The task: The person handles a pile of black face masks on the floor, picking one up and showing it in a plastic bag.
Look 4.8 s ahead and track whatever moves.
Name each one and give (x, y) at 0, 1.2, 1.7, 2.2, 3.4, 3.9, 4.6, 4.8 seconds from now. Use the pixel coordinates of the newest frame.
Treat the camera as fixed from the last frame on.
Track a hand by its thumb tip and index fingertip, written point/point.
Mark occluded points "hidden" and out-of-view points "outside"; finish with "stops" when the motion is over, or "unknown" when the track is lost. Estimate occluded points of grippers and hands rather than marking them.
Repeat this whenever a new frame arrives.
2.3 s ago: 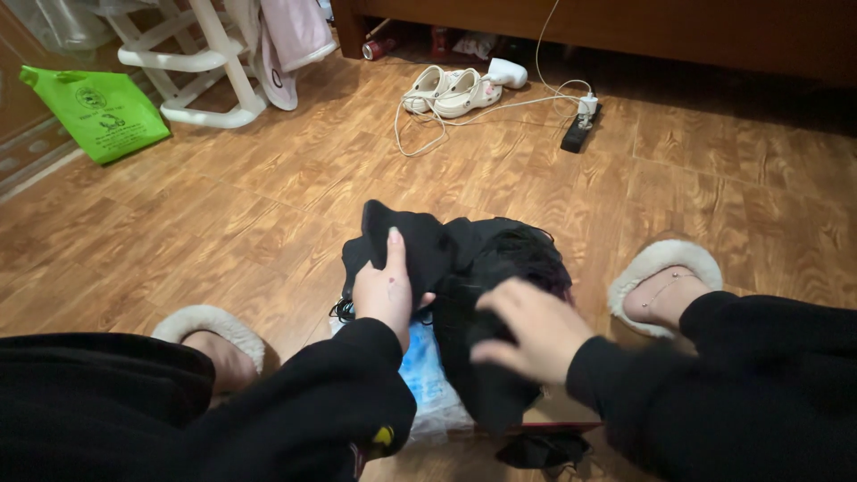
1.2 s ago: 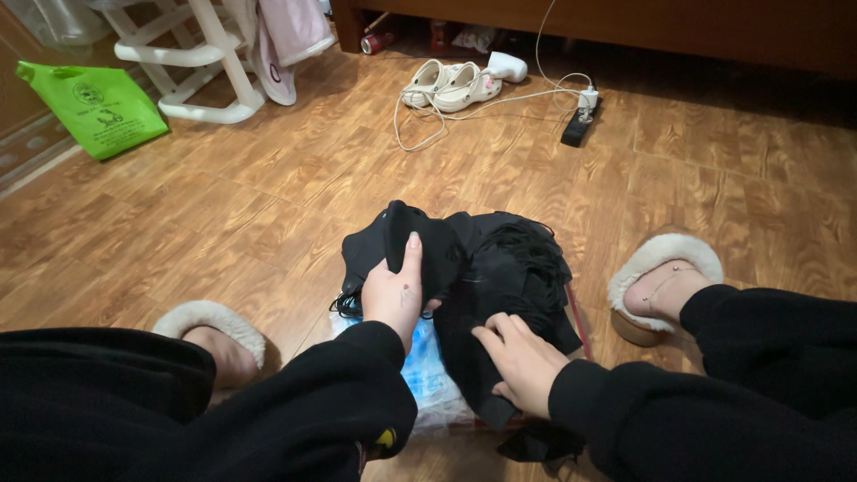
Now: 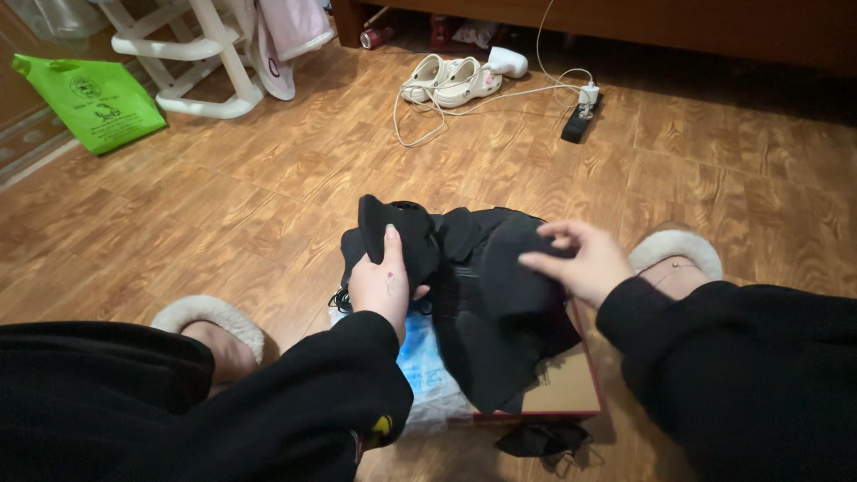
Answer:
stack of black face masks: (399, 241) (488, 258) (491, 250) (491, 249) (490, 251) (490, 252) (394, 235) (396, 234)
black face mask: (520, 272) (493, 258) hidden hidden hidden hidden hidden hidden
left hand: (394, 223)/(398, 246) (502, 250)/(492, 266) (497, 260)/(485, 272) (499, 266)/(484, 251) (493, 270)/(476, 249) (492, 271)/(475, 253) (392, 236)/(404, 247) (394, 237)/(405, 249)
right hand: (522, 264)/(538, 234) (492, 246)/(504, 210) (480, 243)/(497, 201) (477, 248)/(494, 203) (478, 259)/(492, 209) (478, 260)/(492, 209) (477, 426)/(456, 367) (487, 450)/(455, 390)

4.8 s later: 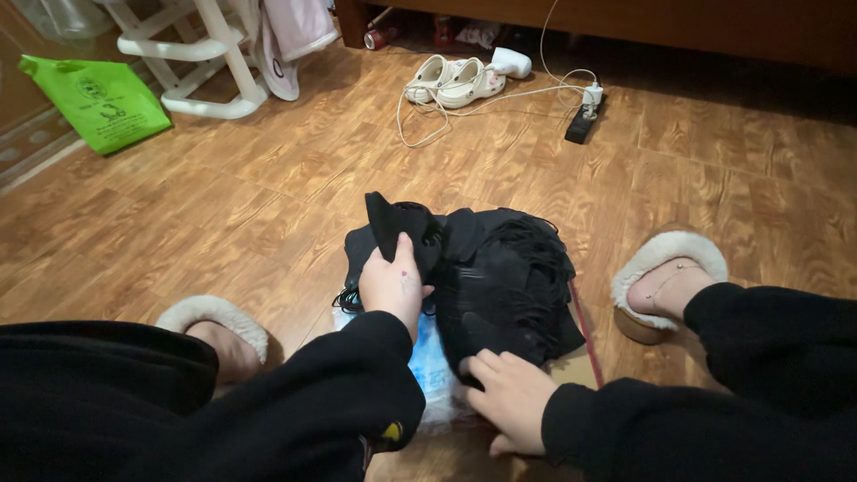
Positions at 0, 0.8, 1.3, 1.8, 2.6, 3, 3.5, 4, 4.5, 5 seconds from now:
stack of black face masks: (403, 233) (420, 233) (417, 234) (402, 229) (408, 234) (440, 239) (497, 274) stops
black face mask: hidden (493, 340) (495, 332) (510, 290) (460, 235) (491, 245) (511, 269) (508, 271) hidden hidden
left hand: (400, 236)/(412, 248) (417, 237)/(429, 252) (414, 236)/(424, 249) (401, 227)/(399, 241) (427, 215)/(438, 232) (468, 231)/(467, 247) (510, 254)/(504, 276) (512, 255)/(507, 275) (510, 265)/(506, 282) (506, 273)/(494, 285)
right hand: (493, 450)/(461, 390) (480, 414)/(455, 385) (489, 385)/(493, 381) (528, 262)/(518, 270) (488, 274)/(476, 257) (518, 232)/(524, 211) (517, 233)/(519, 220) (513, 238)/(515, 224) (507, 235)/(512, 219) (487, 247)/(470, 232)

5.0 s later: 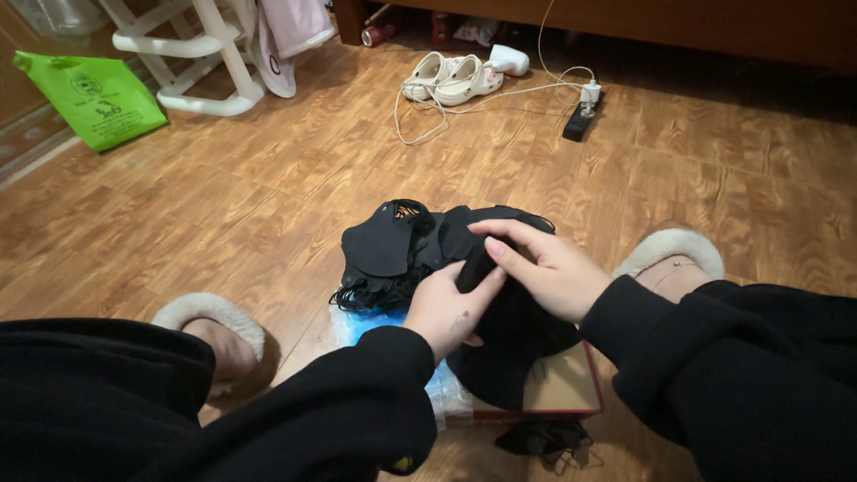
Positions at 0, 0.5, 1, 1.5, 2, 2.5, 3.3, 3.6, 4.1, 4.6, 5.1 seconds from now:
stack of black face masks: (498, 274) (463, 247) (395, 248) (401, 248) (401, 247) (428, 246) (483, 267) (484, 265) (488, 271) (481, 265) (514, 287)
black face mask: hidden hidden hidden (486, 358) (487, 349) (482, 262) (491, 264) (488, 265) hidden hidden hidden
left hand: (504, 272)/(491, 284) (437, 224)/(442, 253) (383, 231)/(387, 252) (384, 234)/(404, 249) (390, 234)/(398, 252) (438, 222)/(443, 248) (455, 213)/(493, 250) (494, 244)/(493, 265) (504, 255)/(495, 276) (483, 245)/(476, 270) (518, 284)/(505, 302)
right hand: (485, 245)/(468, 230) (508, 261)/(513, 246) (493, 387)/(477, 324) (508, 396)/(470, 331) (489, 370)/(487, 339) (507, 253)/(497, 234) (494, 249)/(490, 217) (495, 251)/(492, 221) (501, 245)/(492, 230) (513, 275)/(509, 233) (518, 271)/(507, 257)

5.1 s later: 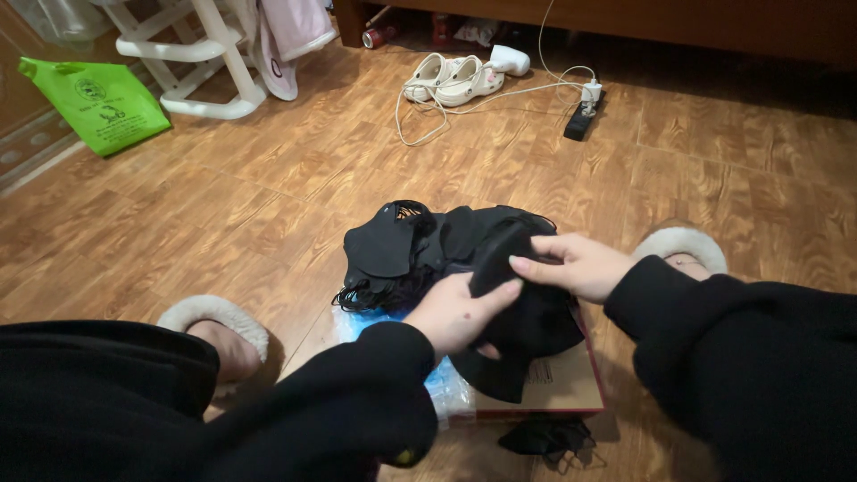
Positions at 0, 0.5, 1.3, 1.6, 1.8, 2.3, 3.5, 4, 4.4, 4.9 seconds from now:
stack of black face masks: (516, 284) (521, 288) (519, 288) (517, 285) (510, 289) (492, 294) (474, 297) (501, 270) (476, 279) (471, 283)
clear plastic bag: hidden (404, 365) (401, 359) (385, 315) (412, 250) (416, 241) (434, 273) (438, 271) (433, 217) (457, 236)
left hand: (519, 279)/(507, 298) (393, 310)/(364, 331) (380, 306)/(357, 299) (366, 297)/(350, 281) (382, 236)/(377, 254) (378, 223)/(382, 228) (423, 286)/(415, 278) (405, 219)/(415, 230) (420, 223)/(431, 225) (438, 265)/(455, 251)
right hand: (519, 268)/(508, 253) (527, 247)/(521, 246) (523, 255)/(518, 257) (525, 252)/(523, 254) (526, 245)/(514, 250) (507, 240)/(493, 249) (477, 304)/(483, 289) (507, 252)/(506, 247) (470, 279)/(475, 262) (466, 299)/(467, 279)

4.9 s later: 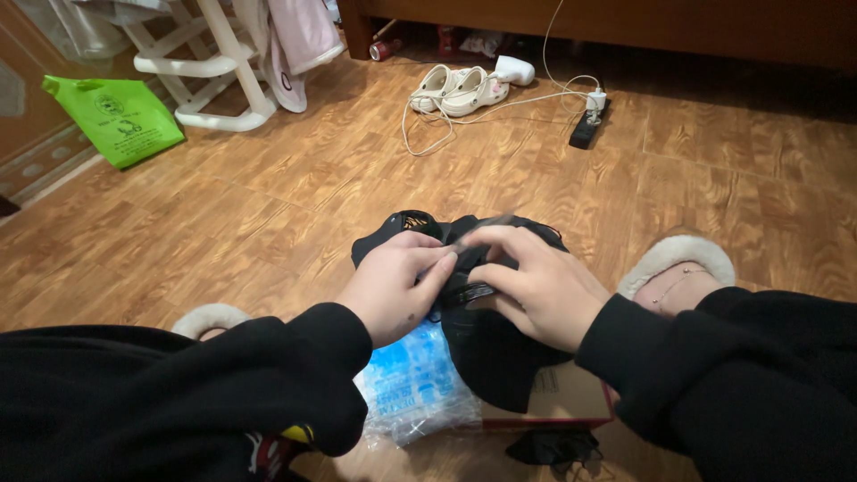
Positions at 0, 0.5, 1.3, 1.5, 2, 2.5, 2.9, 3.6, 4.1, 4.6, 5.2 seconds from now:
stack of black face masks: (479, 284) (483, 285) (510, 286) (507, 276) (489, 272) (480, 268) (485, 264) (502, 256) (464, 217) (510, 226) (475, 241)
clear plastic bag: (466, 238) (467, 248) (443, 244) (443, 237) (448, 243) (458, 255) (479, 262) (522, 259) (477, 209) (519, 213) (461, 223)
left hand: (447, 267)/(464, 253) (448, 262)/(467, 247) (471, 278)/(487, 249) (470, 276)/(482, 245) (484, 279)/(492, 248) (502, 297)/(521, 266) (541, 348)/(553, 320) (455, 247)/(453, 264) (434, 225)/(437, 239) (447, 209)/(448, 220) (453, 242)/(451, 249)
right hand: (475, 300)/(476, 280) (474, 295)/(497, 294) (515, 254)/(507, 253) (518, 251)/(507, 242) (487, 244)/(492, 252) (489, 260)/(485, 257) (508, 262)/(503, 248) (514, 263)/(505, 219) (610, 174)/(542, 204) (545, 213)/(532, 210) (510, 269)/(506, 259)

